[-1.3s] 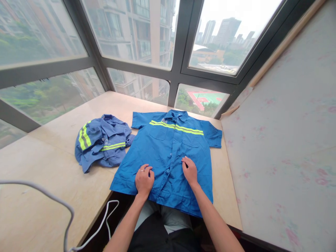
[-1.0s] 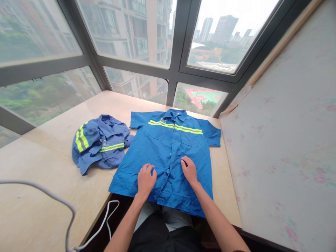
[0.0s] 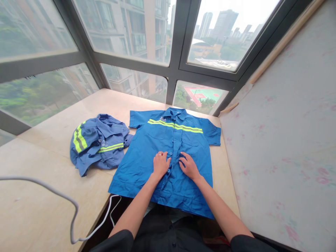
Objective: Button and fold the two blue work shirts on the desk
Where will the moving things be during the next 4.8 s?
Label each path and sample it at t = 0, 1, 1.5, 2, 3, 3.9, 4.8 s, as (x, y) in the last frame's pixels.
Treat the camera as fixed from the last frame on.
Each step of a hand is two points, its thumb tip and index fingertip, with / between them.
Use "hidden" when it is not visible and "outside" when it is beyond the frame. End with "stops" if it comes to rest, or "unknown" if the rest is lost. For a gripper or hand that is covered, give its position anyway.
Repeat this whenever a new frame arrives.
right hand: (180, 162)/(178, 159) (180, 159)/(178, 155) (178, 155)/(179, 144) (178, 155)/(171, 147) (176, 152)/(172, 153) stops

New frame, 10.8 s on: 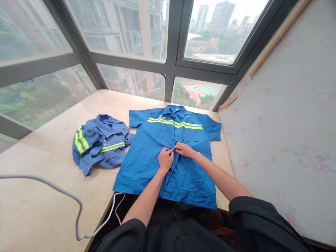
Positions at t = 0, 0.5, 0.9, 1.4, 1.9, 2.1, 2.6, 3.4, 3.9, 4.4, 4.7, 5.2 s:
left hand: (173, 152)/(173, 150) (172, 152)/(173, 151) (171, 152)/(173, 151) (171, 151)/(173, 151) (170, 151)/(172, 150) (170, 151)/(172, 150) (170, 148)/(171, 152) (171, 147)/(170, 151) (168, 161)/(171, 154) (167, 174)/(166, 161) stops
right hand: (175, 151)/(172, 151) (175, 151)/(173, 151) (175, 151)/(175, 152) (175, 150)/(173, 151) (175, 150)/(174, 149) (174, 151)/(174, 151) (173, 150)/(173, 150) (173, 150)/(172, 150) (177, 147)/(177, 144) (176, 147)/(176, 145) (177, 153)/(176, 146) (188, 161)/(188, 153)

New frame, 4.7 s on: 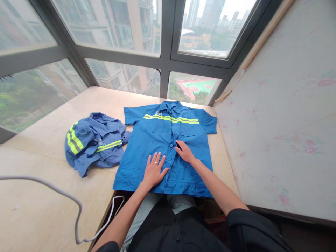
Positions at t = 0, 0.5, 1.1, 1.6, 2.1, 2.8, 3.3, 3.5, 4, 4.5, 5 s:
bright blue work shirt with yellow stripes: (171, 143) (171, 143) (171, 143) (171, 143) (171, 143) (171, 143) (171, 144) (171, 146) (171, 151) stops
right hand: (176, 148)/(175, 142) (187, 155)/(187, 148) (188, 153)/(186, 148) (190, 153)/(187, 149) (191, 152)/(187, 150) (189, 150)/(186, 147) (173, 141)/(169, 140) (175, 142)/(173, 141) (178, 146)/(174, 147) (182, 146)/(179, 148) (178, 143)/(177, 144)

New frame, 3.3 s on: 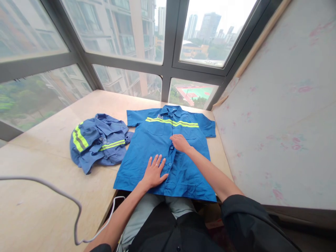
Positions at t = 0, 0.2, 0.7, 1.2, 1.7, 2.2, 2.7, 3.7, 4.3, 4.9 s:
left hand: (167, 174)/(166, 159) (165, 179)/(165, 163) (170, 161)/(168, 157) (174, 146)/(174, 141) (172, 144)/(172, 143) stops
right hand: (174, 142)/(170, 141) (175, 142)/(174, 142) (178, 146)/(175, 147) (182, 147)/(180, 148) (178, 143)/(178, 145) (178, 145)/(175, 145) (179, 144)/(175, 144) (179, 144)/(175, 144) (179, 145)/(175, 145) (176, 142)/(175, 143)

